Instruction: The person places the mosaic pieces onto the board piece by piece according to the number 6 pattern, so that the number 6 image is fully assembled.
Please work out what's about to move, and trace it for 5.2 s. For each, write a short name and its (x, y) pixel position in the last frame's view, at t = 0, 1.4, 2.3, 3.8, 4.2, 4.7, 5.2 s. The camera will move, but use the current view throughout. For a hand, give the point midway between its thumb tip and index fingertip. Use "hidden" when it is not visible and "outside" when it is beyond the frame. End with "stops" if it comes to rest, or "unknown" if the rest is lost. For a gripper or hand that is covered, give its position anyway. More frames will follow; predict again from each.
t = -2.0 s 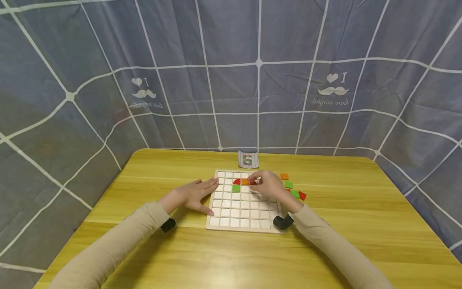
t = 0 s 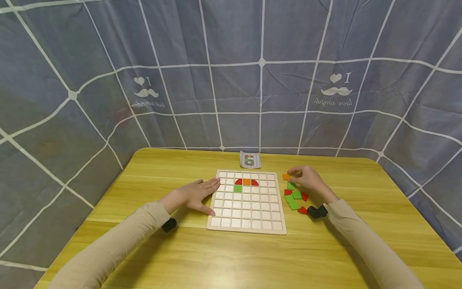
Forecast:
orange square tile: (287, 177) (288, 178) (273, 184) (242, 192) (238, 194) stops
right hand: (286, 177) (288, 179) (273, 187) (241, 194) (237, 196) stops

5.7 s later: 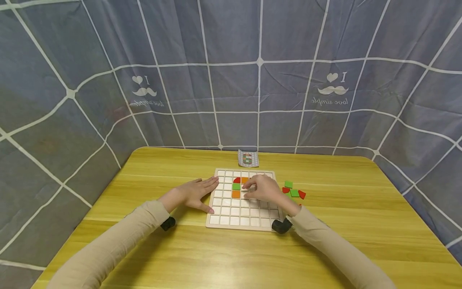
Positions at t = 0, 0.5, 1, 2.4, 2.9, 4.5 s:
green square tile: (295, 193) (295, 193) (295, 193) (295, 193) (295, 193) (282, 187)
right hand: (241, 194) (255, 190) (273, 189) (295, 192) (293, 193) (280, 189)

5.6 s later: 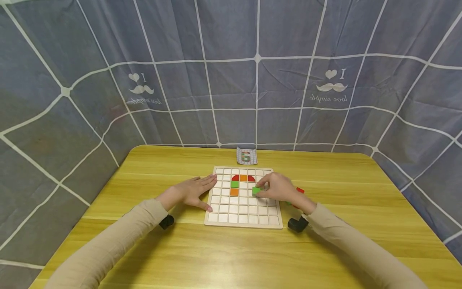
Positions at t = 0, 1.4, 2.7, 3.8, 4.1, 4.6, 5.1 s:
green square tile: (256, 190) (243, 193) stops
right hand: (254, 192) (241, 194) (266, 183) (291, 186) (297, 190) stops

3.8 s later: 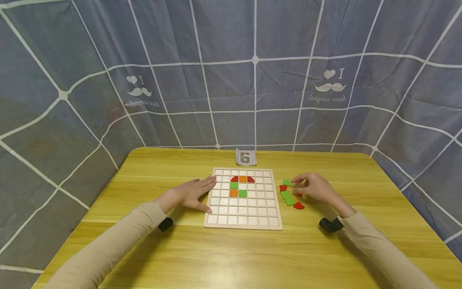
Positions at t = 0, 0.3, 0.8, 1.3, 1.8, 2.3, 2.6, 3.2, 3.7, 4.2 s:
red quarter-circle tile: (300, 194) (300, 194) (299, 193) (295, 191) (294, 190) (292, 187) (285, 185) (271, 184) (262, 186) (255, 190)
right hand: (290, 187) (297, 190) (297, 193) (296, 194) (292, 193) (289, 190) (283, 188) (269, 188) (260, 190) (253, 194)

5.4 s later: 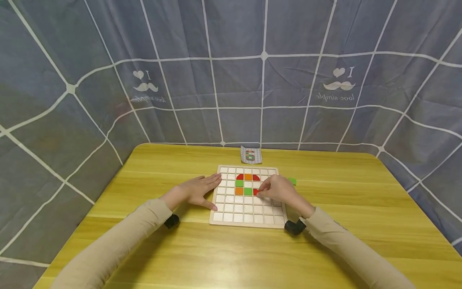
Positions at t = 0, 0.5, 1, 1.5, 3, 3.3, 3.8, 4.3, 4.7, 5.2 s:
green square tile: (292, 181) (292, 181) (292, 181) (292, 181) (292, 181) (292, 181) (294, 181) (295, 183) (292, 185) (282, 189)
right hand: (256, 195) (256, 195) (262, 191) (280, 187) (292, 182) (292, 182) (294, 183) (295, 185) (292, 188) (281, 191)

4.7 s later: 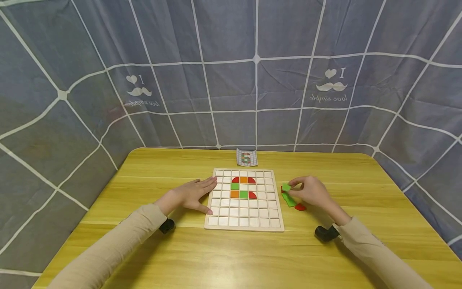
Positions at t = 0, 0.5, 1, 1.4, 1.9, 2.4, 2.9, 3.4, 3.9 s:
green square tile: (287, 187) (277, 191) (266, 195) (260, 197) (254, 201) stops
right hand: (287, 190) (276, 194) (265, 197) (259, 200) (253, 203) (253, 205) (253, 205) (252, 205) (259, 200)

